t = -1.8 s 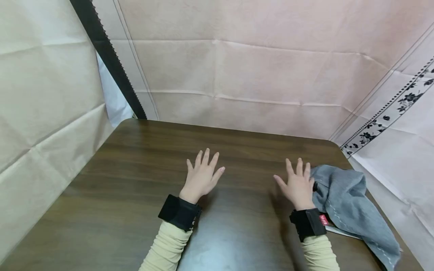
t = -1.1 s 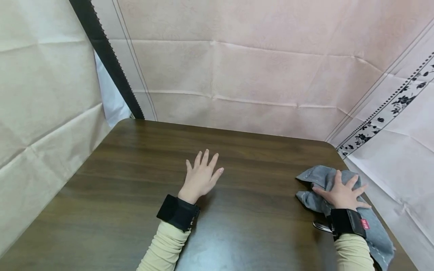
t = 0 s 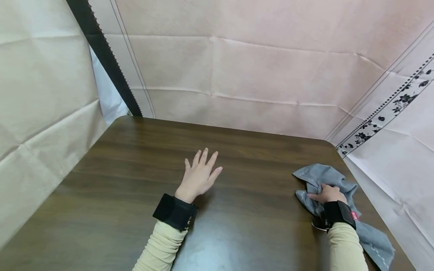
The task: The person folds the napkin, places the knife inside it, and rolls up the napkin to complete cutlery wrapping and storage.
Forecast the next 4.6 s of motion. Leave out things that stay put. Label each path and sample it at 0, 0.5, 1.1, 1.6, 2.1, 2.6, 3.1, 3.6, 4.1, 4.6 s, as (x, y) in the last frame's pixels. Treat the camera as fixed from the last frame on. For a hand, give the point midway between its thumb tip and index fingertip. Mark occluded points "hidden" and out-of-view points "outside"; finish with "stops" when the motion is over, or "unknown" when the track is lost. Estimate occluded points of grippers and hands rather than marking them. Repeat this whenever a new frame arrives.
gray cloth napkin with white stitching: (338, 202) (336, 200) (335, 200) (329, 199) (322, 191) (319, 178) (308, 173) (308, 177) (291, 170) (257, 160)
right hand: (314, 190) (317, 189) (317, 188) (317, 190) (326, 187) (325, 169) (312, 163) (310, 163) (291, 160) (258, 150)

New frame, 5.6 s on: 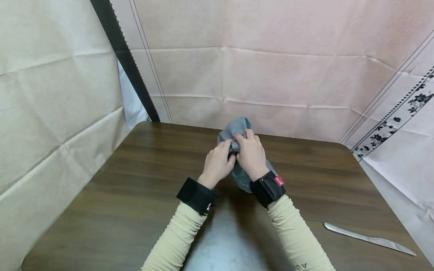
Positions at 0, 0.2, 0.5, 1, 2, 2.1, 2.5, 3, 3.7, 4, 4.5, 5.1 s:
gray cloth napkin with white stitching: (237, 153) (236, 153) (235, 154) (235, 186) (236, 183) stops
left hand: (233, 147) (231, 147) (229, 148) (230, 152) (227, 177) (228, 178) (227, 182) (226, 183) (225, 180) (219, 176) (212, 177) (199, 170)
right hand: (236, 145) (233, 145) (232, 146) (233, 147) (255, 184) (254, 185) (255, 186) (254, 190) stops

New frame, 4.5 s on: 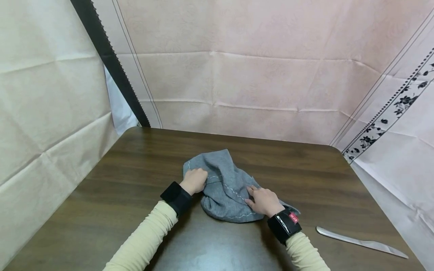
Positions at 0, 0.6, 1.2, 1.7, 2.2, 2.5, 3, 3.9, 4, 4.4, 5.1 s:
left hand: (202, 182) (189, 175) (184, 174) (183, 177) (182, 178) (183, 175) (195, 161) (225, 162) (221, 164) stops
right hand: (245, 196) (246, 195) (246, 195) (257, 206) (279, 205) (285, 194) (276, 193) (243, 159) (247, 157) (246, 157) (242, 150)

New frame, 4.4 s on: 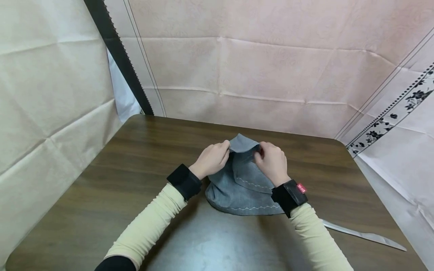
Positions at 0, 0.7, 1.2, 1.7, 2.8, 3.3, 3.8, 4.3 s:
left hand: (227, 151) (225, 154) (220, 159) (211, 160) (201, 159) (207, 174) (209, 169) (205, 144)
right hand: (254, 149) (251, 143) (265, 137) (278, 136) (320, 147) (316, 147) (316, 152) (314, 160)

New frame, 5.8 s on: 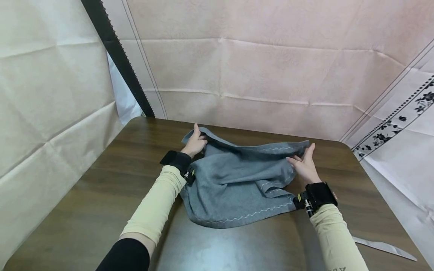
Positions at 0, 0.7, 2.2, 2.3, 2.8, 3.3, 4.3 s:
gray cloth napkin with white stitching: (239, 181) (238, 181) (244, 195) stops
left hand: (199, 131) (204, 149) (181, 152) (181, 152) (197, 152) (204, 162) (215, 160)
right hand: (299, 149) (256, 175) (278, 195) (277, 195) (277, 196) (276, 196) (277, 200)

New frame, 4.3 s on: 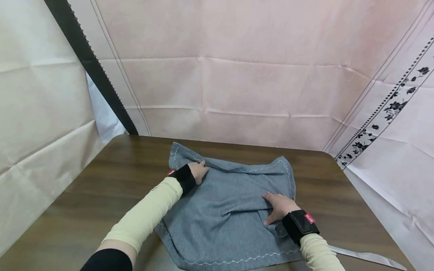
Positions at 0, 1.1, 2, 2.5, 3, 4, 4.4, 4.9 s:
gray cloth napkin with white stitching: (231, 210) (230, 207) (233, 206) (233, 205) (232, 202) (231, 202) (227, 204) (224, 203)
left hand: (203, 173) (200, 165) (192, 191) (192, 190) (169, 199) (149, 234) (140, 237) (151, 228)
right hand: (263, 211) (263, 209) (265, 187) (263, 183) (259, 210) (262, 224) (262, 224) (253, 198)

